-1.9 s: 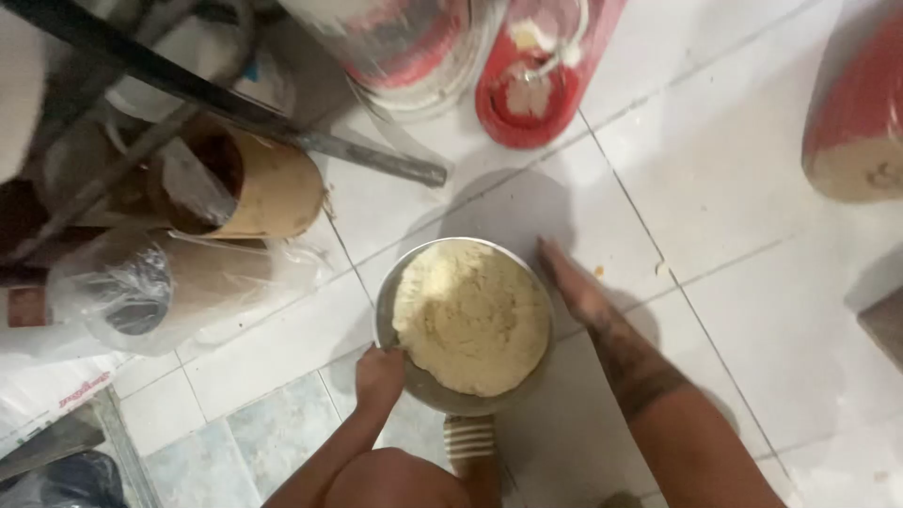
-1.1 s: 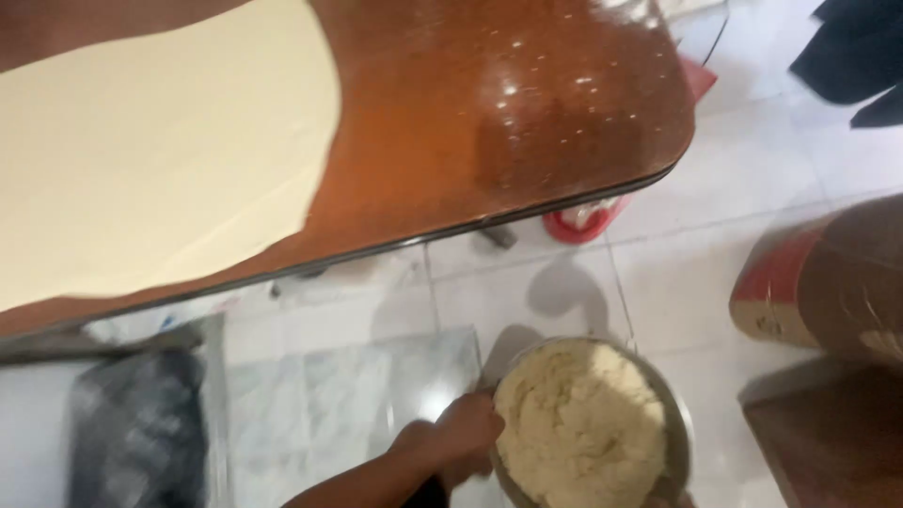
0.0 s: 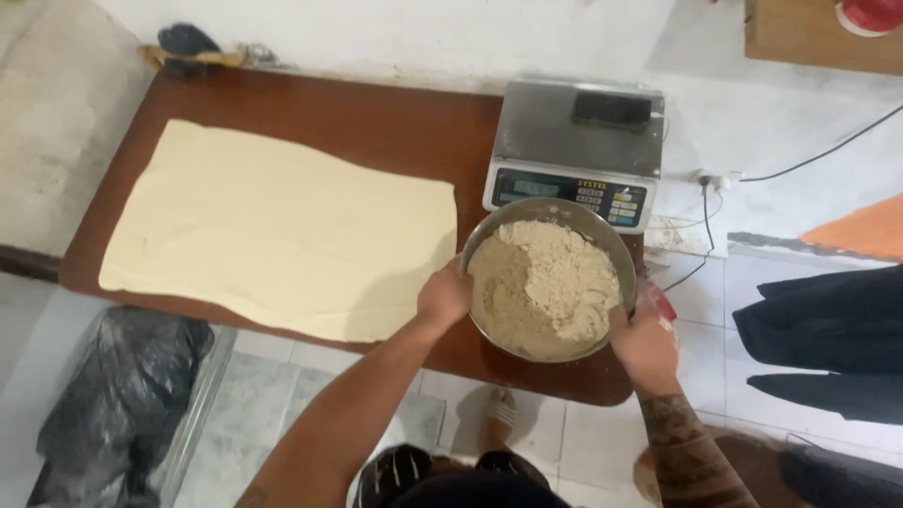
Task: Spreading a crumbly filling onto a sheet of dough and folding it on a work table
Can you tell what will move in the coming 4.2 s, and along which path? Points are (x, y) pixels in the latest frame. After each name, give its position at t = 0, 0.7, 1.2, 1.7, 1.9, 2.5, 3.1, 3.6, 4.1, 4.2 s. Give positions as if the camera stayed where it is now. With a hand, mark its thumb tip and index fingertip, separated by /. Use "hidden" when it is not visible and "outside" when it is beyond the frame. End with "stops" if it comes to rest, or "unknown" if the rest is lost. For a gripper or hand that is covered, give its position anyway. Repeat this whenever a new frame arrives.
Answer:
handful of crumbly filling: hidden hidden hidden hidden hidden hidden hidden (537, 297) (616, 298) (624, 296)
left hand: (472, 274)/(467, 261) (466, 264)/(465, 268) (469, 267)/(468, 249) (352, 271)/(359, 271) (325, 272)/(336, 273) (362, 280)/(373, 278) (481, 268)/(483, 272) (452, 278)/(462, 283) (439, 271)/(451, 272) (436, 266)/(449, 272)
right hand: (614, 304)/(634, 284) (513, 270)/(541, 247) (491, 284)/(521, 267) (528, 254)/(570, 253) (541, 261)/(560, 250) (540, 263)/(551, 251) (485, 288)/(516, 276) (497, 266)/(536, 271) (544, 310)/(561, 315) (553, 308)/(568, 314)

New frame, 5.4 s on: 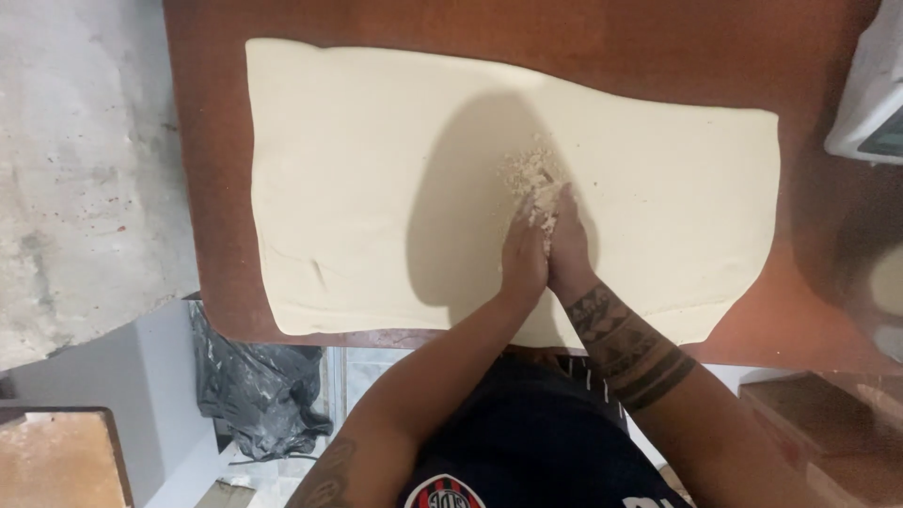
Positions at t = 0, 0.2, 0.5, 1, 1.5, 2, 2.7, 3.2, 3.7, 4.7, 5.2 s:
handful of crumbly filling: (540, 198) (530, 192) (524, 189) (532, 196) (527, 196) (516, 205) (500, 208) (505, 202) (501, 202) (514, 198) (523, 193)
left hand: (537, 219)/(537, 198) (526, 209)/(534, 205) (526, 199)/(542, 210) (564, 205)/(561, 210) (522, 216)/(535, 218) (436, 293)/(426, 276) (401, 311)/(395, 295) (396, 311)/(389, 294) (395, 307)/(392, 291) (428, 283)/(419, 264) (583, 287)/(567, 265)
right hand: (546, 195)/(540, 191) (539, 212)/(530, 202) (546, 216)/(530, 219) (570, 192)/(562, 184) (574, 213)/(562, 177) (493, 185)/(512, 140) (476, 170)/(477, 130) (447, 174)/(448, 118) (477, 180)/(491, 134) (567, 241)/(588, 188) outside

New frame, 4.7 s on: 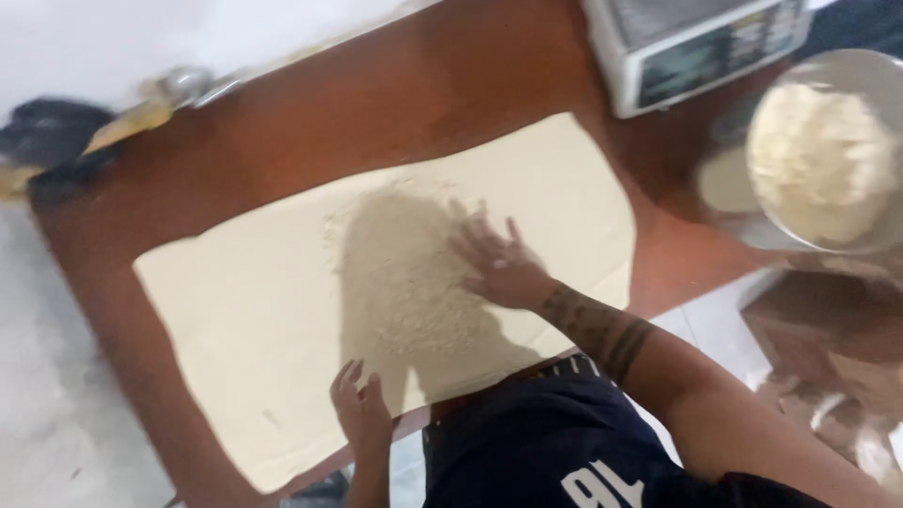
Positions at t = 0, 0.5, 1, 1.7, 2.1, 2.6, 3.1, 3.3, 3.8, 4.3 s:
left hand: (371, 375)/(361, 362) (494, 313)/(478, 301) (654, 232)/(633, 215) (558, 291)/(540, 278) (556, 302)/(539, 288) (558, 306)/(539, 294) (549, 305)/(531, 294) (525, 321)/(507, 312) (446, 373)/(434, 361) (331, 454)/(328, 437)
right hand: (457, 285)/(449, 237) (799, 143)/(819, 90) (752, 211)/(753, 174) (806, 141)/(822, 152) (831, 149)/(796, 153) (763, 199)/(757, 133) (746, 183)/(738, 154) (818, 185)/(786, 180) (571, 230)/(571, 211) (495, 255)/(509, 250)

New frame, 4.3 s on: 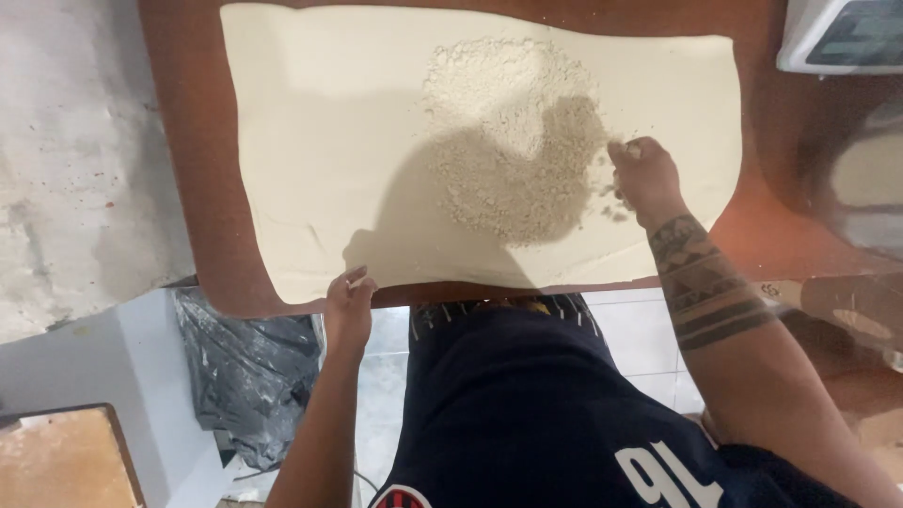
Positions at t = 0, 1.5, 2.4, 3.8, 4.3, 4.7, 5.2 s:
handful of crumbly filling: (511, 138) (511, 138) (505, 143) (503, 142) (492, 145) stops
left hand: (372, 283)/(367, 271) (353, 283)/(350, 272) (342, 307)/(340, 298) (350, 334)/(345, 324) (395, 266)/(386, 252) (645, 201)/(619, 191) outside
right hand: (611, 148)/(622, 151) (459, 228)/(459, 209) (443, 280)/(437, 239) (466, 270)/(441, 232) (597, 183)/(626, 122) outside outside/(890, 137)

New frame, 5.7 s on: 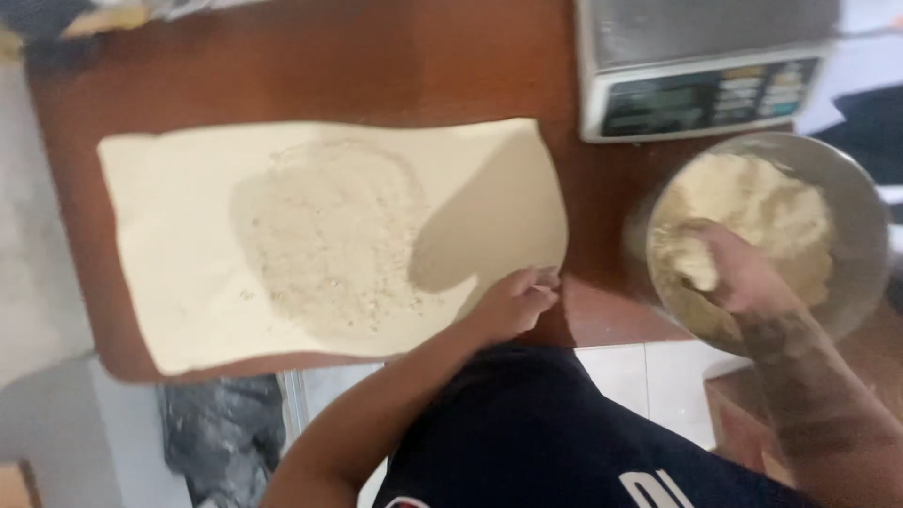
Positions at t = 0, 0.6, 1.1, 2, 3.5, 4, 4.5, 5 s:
handful of crumbly filling: (336, 237) (336, 237) (336, 237) (336, 237) (336, 237) (350, 231) (355, 223) (357, 218)
left hand: (550, 295)/(555, 271) (218, 391)/(221, 377) (251, 491)/(263, 479) (275, 470)/(274, 459) (258, 479)/(267, 468) (257, 479)/(262, 472) (287, 502)/(290, 497) (311, 497)/(313, 494)
right hand: (680, 281)/(678, 228) (464, 246)/(459, 236) (371, 293)/(397, 283) (316, 310)/(327, 292) (228, 236)/(245, 222) (288, 356)/(276, 322) (262, 283)/(241, 251) (290, 330)/(258, 304)

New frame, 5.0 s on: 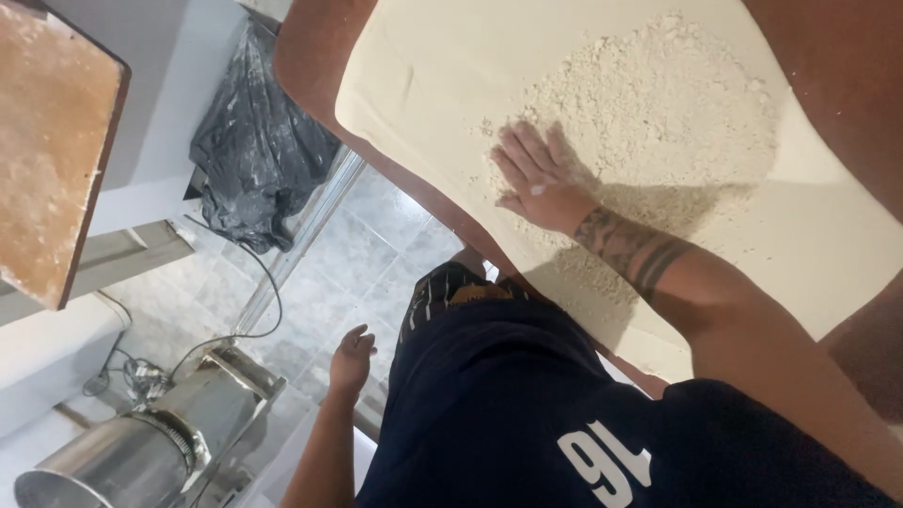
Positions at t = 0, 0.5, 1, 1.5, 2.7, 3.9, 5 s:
handful of crumbly filling: (635, 148) (634, 153) (628, 158) (619, 158) (613, 162) (632, 155) (626, 165)
left hand: (370, 336)/(363, 327) (377, 340)/(371, 331) (376, 316)/(369, 305) (375, 304)/(367, 291) (380, 289)/(359, 261) (385, 329)/(365, 310) (395, 314)/(388, 297)
right hand: (497, 204)/(492, 152) (515, 247)/(504, 195) (552, 271)/(542, 218) (584, 305)/(588, 253) (708, 161)/(768, 138) (582, 146)/(620, 90) (640, 50)/(637, 36)

